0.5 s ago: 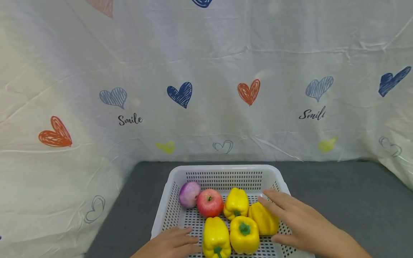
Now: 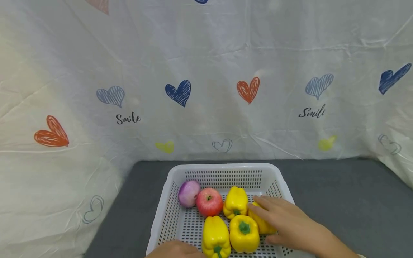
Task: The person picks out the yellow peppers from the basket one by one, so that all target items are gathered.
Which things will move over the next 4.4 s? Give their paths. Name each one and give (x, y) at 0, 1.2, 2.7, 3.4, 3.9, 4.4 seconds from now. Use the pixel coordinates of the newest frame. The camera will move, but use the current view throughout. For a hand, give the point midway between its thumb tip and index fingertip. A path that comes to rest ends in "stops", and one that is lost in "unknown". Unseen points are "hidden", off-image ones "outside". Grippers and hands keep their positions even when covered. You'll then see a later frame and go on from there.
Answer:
yellow bell pepper: (261, 217) (262, 221) (278, 221) (291, 213) (300, 203) (306, 195)
right hand: (254, 224) (257, 226) (270, 223) (283, 215) (292, 206) (299, 198)

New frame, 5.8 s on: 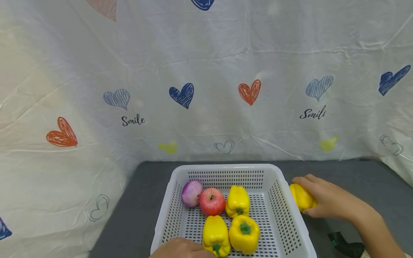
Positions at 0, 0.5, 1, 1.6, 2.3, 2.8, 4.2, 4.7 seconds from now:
yellow bell pepper: (245, 234) (245, 234) (245, 234) (245, 234) (245, 234) (245, 234) (260, 239) (264, 236)
right hand: (295, 198) (288, 202) (285, 204) (285, 203) (272, 204) (250, 228) (248, 246) (251, 242)

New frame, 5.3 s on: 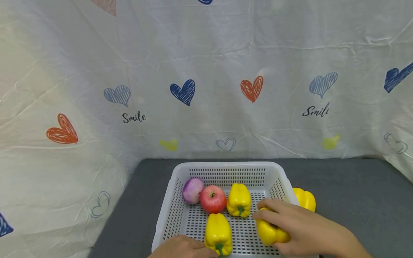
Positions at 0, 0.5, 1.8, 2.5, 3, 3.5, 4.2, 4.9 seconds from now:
yellow bell pepper: (273, 227) (283, 218) (312, 202) (329, 192) (337, 192) (337, 203) (331, 215) (329, 212)
right hand: (262, 232) (271, 224) (300, 203) (317, 191) (328, 190) (327, 198) (316, 203) (293, 188)

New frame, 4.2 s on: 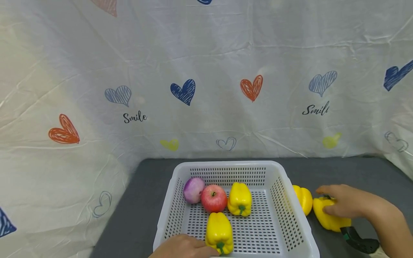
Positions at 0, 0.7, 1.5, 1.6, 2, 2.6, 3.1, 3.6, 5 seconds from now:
yellow bell pepper: (239, 199) (239, 199) (239, 199) (239, 199) (239, 199) (252, 220) (262, 221) (263, 224) (272, 211)
right hand: (317, 201) (293, 187) (251, 210) (249, 210) (248, 210) (245, 217) (251, 222) (251, 227) (262, 213)

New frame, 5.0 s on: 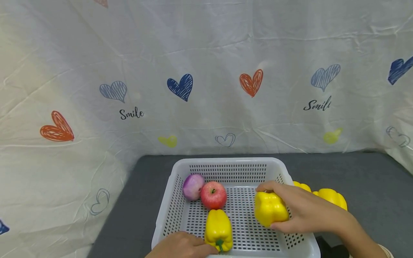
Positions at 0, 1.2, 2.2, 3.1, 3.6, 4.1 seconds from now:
yellow bell pepper: (272, 209) (301, 196) (321, 169) (312, 175) stops
right hand: (262, 210) (289, 199) (315, 171) (302, 172) stops

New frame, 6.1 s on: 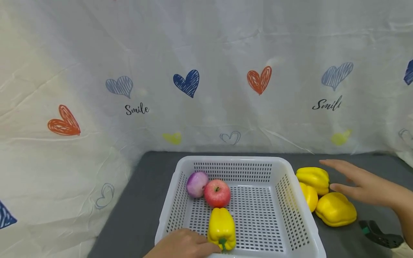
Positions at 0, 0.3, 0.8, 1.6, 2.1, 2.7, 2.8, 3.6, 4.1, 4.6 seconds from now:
yellow bell pepper: (221, 229) (221, 229) (221, 229) (221, 229) (220, 234) (223, 237) (223, 237) (231, 231) (242, 234) (254, 235)
right hand: (323, 174) (307, 168) (260, 175) (216, 222) (212, 242) (222, 249) (223, 249) (231, 246) (241, 247) (249, 241)

